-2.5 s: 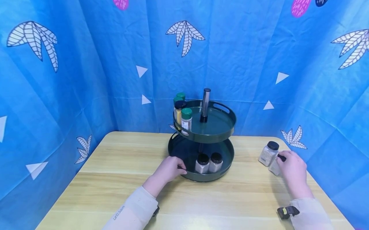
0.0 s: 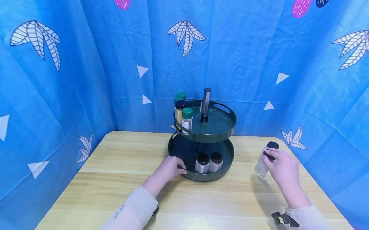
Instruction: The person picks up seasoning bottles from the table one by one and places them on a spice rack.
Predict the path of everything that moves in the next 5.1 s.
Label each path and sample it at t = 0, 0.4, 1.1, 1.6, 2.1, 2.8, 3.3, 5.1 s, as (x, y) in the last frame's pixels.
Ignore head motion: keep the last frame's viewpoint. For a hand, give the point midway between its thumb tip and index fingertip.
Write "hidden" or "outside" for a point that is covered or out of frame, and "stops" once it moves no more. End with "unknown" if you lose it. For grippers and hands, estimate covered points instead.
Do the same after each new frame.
black-lidded clear seasoning jar: (263, 165) (258, 162) (247, 158) (240, 156) (235, 156) (230, 156) (227, 156) (224, 159)
right hand: (264, 154) (259, 152) (247, 148) (240, 146) (235, 146) (230, 146) (226, 145) (220, 152)

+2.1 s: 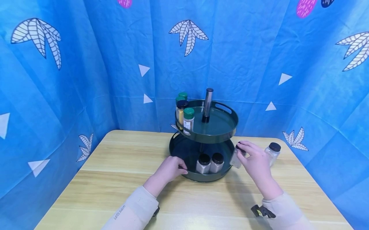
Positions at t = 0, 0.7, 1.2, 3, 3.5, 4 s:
black-lidded clear seasoning jar: (237, 157) (232, 157) (229, 157) (226, 160) stops
right hand: (237, 147) (231, 147) (228, 146) (222, 153) (222, 155) (224, 156)

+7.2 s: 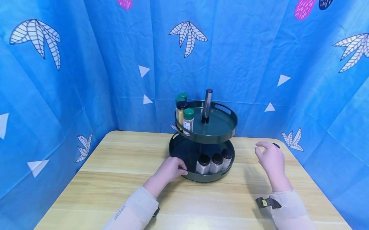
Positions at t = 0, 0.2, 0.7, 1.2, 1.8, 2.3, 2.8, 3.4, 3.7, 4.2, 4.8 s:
black-lidded clear seasoning jar: (276, 146) (273, 150) (266, 157) stops
right hand: (255, 146) (258, 145) (263, 145) (266, 146) stops

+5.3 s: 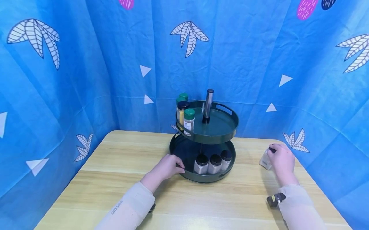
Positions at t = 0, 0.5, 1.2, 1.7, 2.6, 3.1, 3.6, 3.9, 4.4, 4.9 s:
black-lidded clear seasoning jar: (267, 158) (266, 160) (265, 161) (263, 158) (258, 156) (253, 154) (247, 151) (243, 151) (238, 150) (234, 148)
right hand: (268, 148) (268, 149) (266, 150) (264, 147) (259, 144) (254, 142) (248, 140) (244, 139) (238, 139) (232, 139)

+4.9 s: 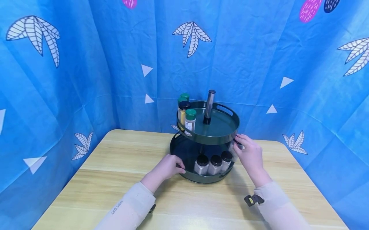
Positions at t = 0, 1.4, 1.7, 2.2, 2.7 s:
right hand: (233, 140) (228, 147) (228, 148) stops

